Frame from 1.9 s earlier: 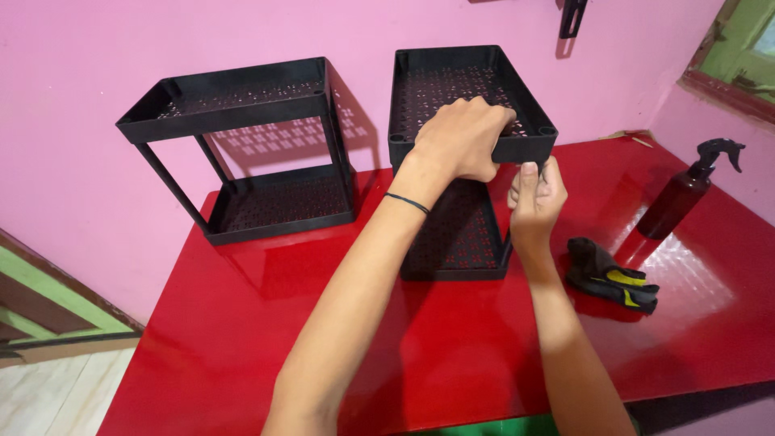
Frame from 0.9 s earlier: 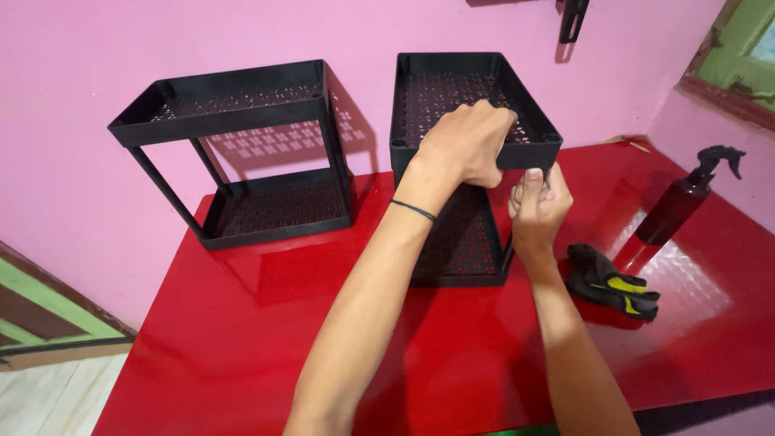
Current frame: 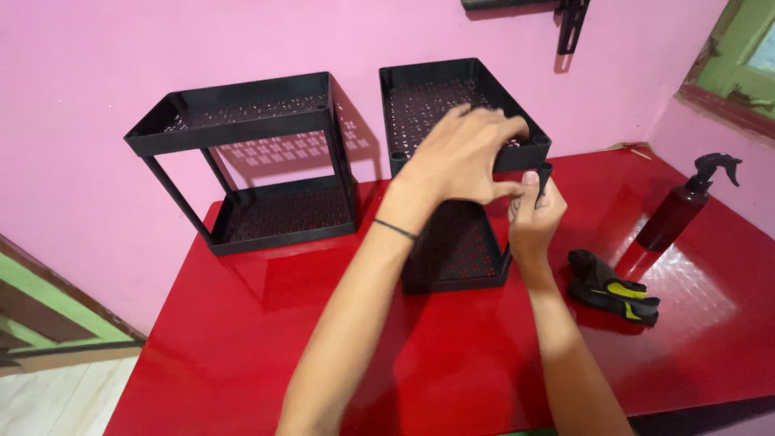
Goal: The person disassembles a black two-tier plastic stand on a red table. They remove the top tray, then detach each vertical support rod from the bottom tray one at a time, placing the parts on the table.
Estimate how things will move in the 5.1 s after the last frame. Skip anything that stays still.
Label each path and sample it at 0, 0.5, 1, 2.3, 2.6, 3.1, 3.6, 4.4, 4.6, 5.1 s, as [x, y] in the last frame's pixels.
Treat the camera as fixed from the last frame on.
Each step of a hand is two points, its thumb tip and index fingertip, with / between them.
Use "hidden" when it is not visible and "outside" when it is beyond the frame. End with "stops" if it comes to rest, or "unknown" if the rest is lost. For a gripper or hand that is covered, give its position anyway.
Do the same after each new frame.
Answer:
black perforated plastic tray: [454, 113] [462, 119] [474, 119] [467, 139] [464, 140] [459, 140] [464, 135] stops
black plastic support rod: hidden hidden [383, 149] [357, 218] stops
left hand: [519, 188]/[518, 134] [424, 125]/[434, 156] [459, 120]/[457, 130] [548, 173]/[491, 154] [572, 187]/[547, 118] [506, 172]/[533, 141] [514, 176]/[534, 140] [515, 177]/[531, 136] [517, 180]/[529, 139] [513, 173]/[538, 140]
right hand: [532, 174]/[522, 193] [528, 177]/[522, 188] [556, 164]/[550, 170] [575, 201]/[558, 196] [586, 194]/[568, 195] [588, 175]/[563, 177] [583, 176]/[574, 190] [580, 173]/[565, 185] [578, 174]/[565, 188] [580, 176]/[566, 199]

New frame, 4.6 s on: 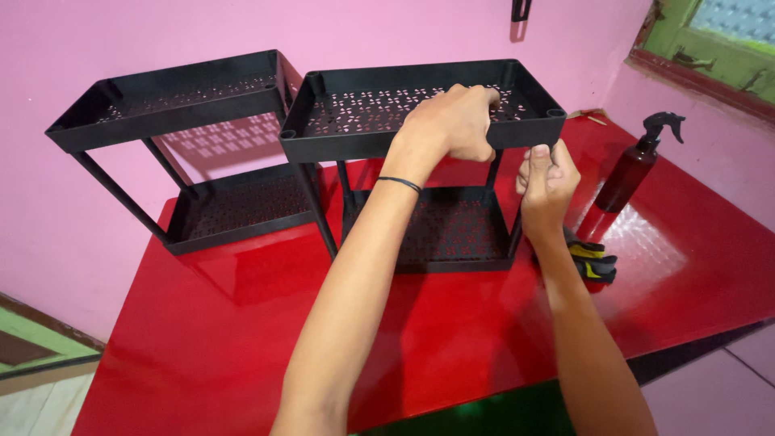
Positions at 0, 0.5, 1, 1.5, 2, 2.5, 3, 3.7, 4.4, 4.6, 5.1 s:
black perforated plastic tray: [419, 110] [419, 107] [398, 125] [415, 117] [412, 118] [419, 122] [419, 125] [449, 106] [486, 93] [488, 92] [453, 96]
black stand base tray with rods: [427, 230] [426, 225] [419, 233] [415, 239] [410, 242] [410, 249] [406, 251] [435, 226] [459, 212] [459, 212] [447, 226]
black plastic support rod: [317, 211] [316, 209] [307, 235] [310, 237] [314, 240] [316, 246] [314, 246] [406, 236] [522, 216] [526, 211] [523, 209]
left hand: [480, 153]/[490, 108] [476, 146]/[499, 109] [519, 151]/[506, 88] [304, 146]/[276, 117] [302, 203]/[291, 192] [295, 202]/[322, 219] [286, 213]/[323, 218] [386, 221]/[416, 215] [457, 208]/[445, 186] [389, 162]/[348, 143] [402, 212]/[403, 195]
right hand: [541, 142]/[529, 158] [543, 145]/[532, 169] [542, 137]/[521, 159] [526, 139]/[520, 143] [524, 142]/[517, 135] [523, 144]/[521, 154] [523, 150]/[518, 148] [529, 123]/[540, 111] [580, 152]/[535, 160] [577, 151]/[541, 162] [551, 150]/[532, 169]

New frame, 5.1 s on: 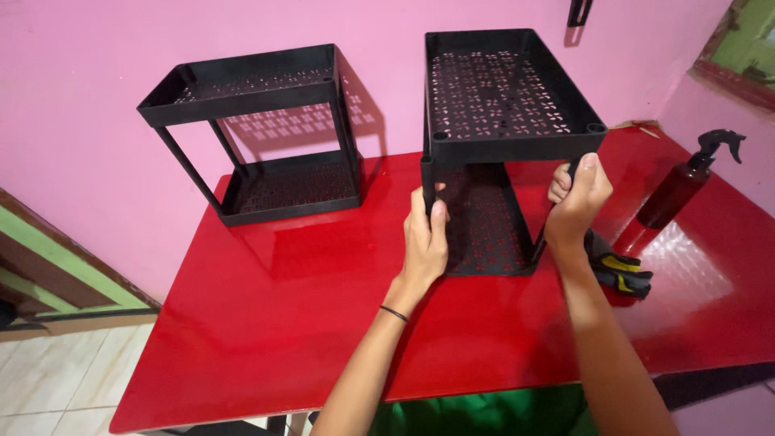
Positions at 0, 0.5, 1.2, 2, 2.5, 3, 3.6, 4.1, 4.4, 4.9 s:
black perforated plastic tray: [499, 94] [480, 99] [503, 90] [501, 86] [503, 83] [503, 87] [501, 68] [471, 81] [424, 118] [360, 197]
black stand base tray with rods: [480, 222] [467, 223] [480, 216] [483, 222] [484, 221] [484, 223] [481, 220] [476, 219] [474, 221] [468, 238]
black plastic support rod: [558, 212] [548, 209] [553, 210] [551, 207] [555, 208] [553, 205] [555, 202] [552, 200] [543, 196] [539, 202]
left hand: [438, 203]/[439, 188] [429, 206]/[438, 191] [455, 167]/[412, 135] [551, 151]/[547, 115] [525, 143]/[548, 103] [516, 141]/[544, 102] [511, 134]/[534, 104] [475, 144]/[497, 117] [430, 181]/[449, 161] [366, 296]/[377, 283]
right hand: [594, 155]/[571, 173] [590, 150]/[557, 166] [578, 151]/[565, 161] [577, 150]/[557, 170] [578, 146]/[558, 173] [578, 146]/[559, 170] [576, 148]/[556, 170] [569, 142]/[550, 161] [551, 140]/[539, 158] [533, 179]/[567, 163]

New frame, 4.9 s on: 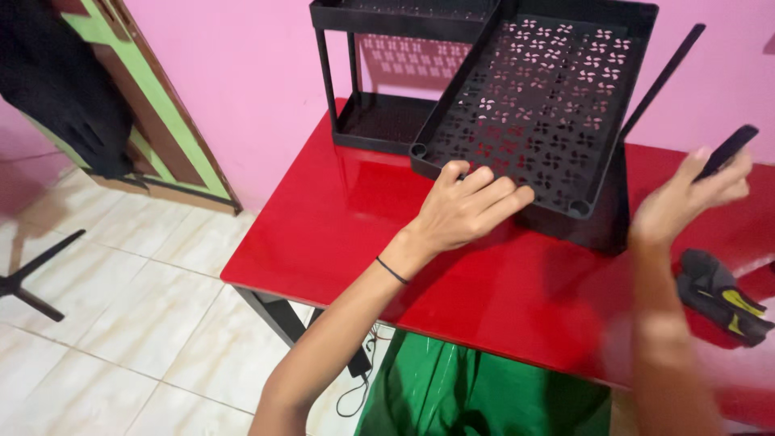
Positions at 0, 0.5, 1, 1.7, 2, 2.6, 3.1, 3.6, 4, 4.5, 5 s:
black perforated plastic tray: [541, 103] [503, 121] [488, 145] [406, 207] [401, 203] [395, 225] [381, 230] [375, 231] [374, 219] [379, 200] [385, 199]
black stand base tray with rods: [581, 206] [600, 199] [590, 185] stops
black plastic support rod: [696, 179] [680, 186] stops
left hand: [506, 202]/[524, 191] [469, 226]/[476, 223] [441, 253]/[445, 250] [319, 297]/[315, 290] [296, 254]/[293, 208] [287, 248]/[295, 218] [285, 241]/[273, 219] [367, 291]/[353, 268] [381, 283]/[355, 263] [376, 260]/[357, 244] [372, 247]/[350, 225]
right hand: [703, 150]/[752, 143] [667, 172]/[726, 155] [629, 194]/[681, 186] [488, 203]/[476, 181] [478, 238]/[473, 233] [471, 242]/[473, 239] [439, 255]/[446, 227] [387, 294]/[393, 251] [385, 292]/[390, 252] [401, 286]/[399, 243] [457, 269]/[453, 241]

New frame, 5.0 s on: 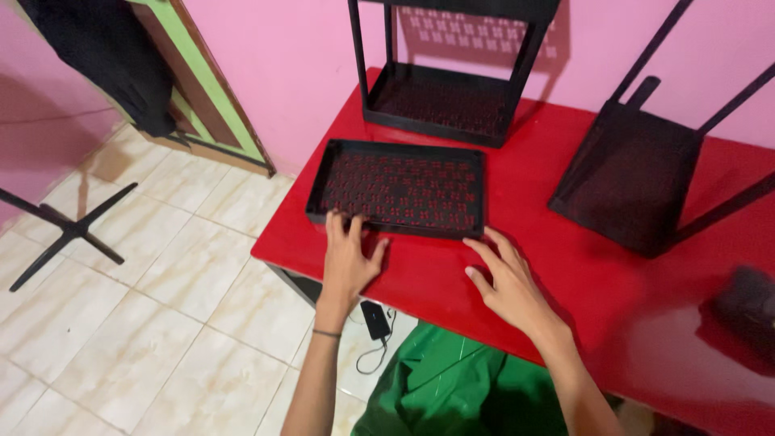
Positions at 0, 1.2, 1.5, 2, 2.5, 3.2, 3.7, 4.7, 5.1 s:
black perforated plastic tray: [400, 189] [421, 172] stops
black stand base tray with rods: [630, 177] [615, 174] [619, 181] [610, 181] [607, 184] [603, 183] [610, 182] [603, 181] [598, 179]
black plastic support rod: [724, 212] [730, 184] [714, 183] [688, 192] [680, 189] [679, 191] [691, 191] [676, 193] [682, 189]
left hand: [384, 242]/[363, 218] [580, 214]/[554, 166] [589, 209]/[563, 165] [603, 259]/[605, 240] [606, 257]/[607, 240] [602, 255]/[603, 244] stops
right hand: [470, 270]/[467, 241] [667, 245]/[672, 231] [652, 233]/[670, 212] [644, 185]/[637, 218] [635, 187]/[637, 218] [616, 191]/[625, 226] [644, 213]/[626, 221] [615, 197]/[617, 232] [611, 207]/[615, 232]

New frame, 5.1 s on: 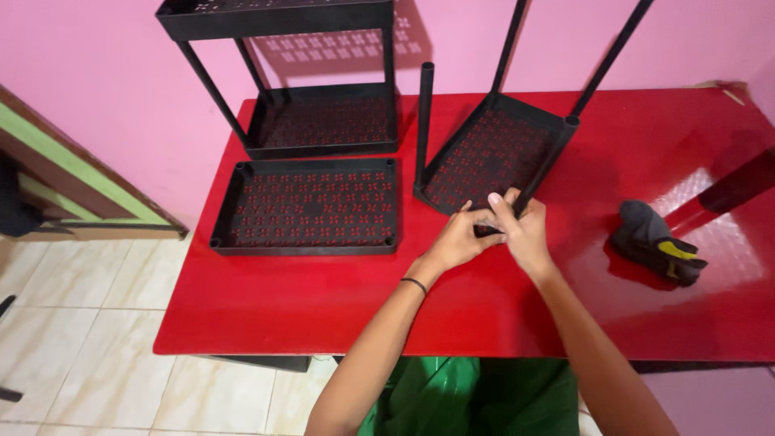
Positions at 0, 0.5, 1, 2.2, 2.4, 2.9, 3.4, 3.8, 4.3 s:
right hand: [496, 196]/[506, 219] [498, 186]/[505, 219] [512, 196]/[506, 211] [502, 181]/[512, 217] [498, 188]/[513, 217] [509, 186]/[508, 206] [495, 191]/[513, 215] [495, 181]/[509, 214] [503, 199]/[506, 208]

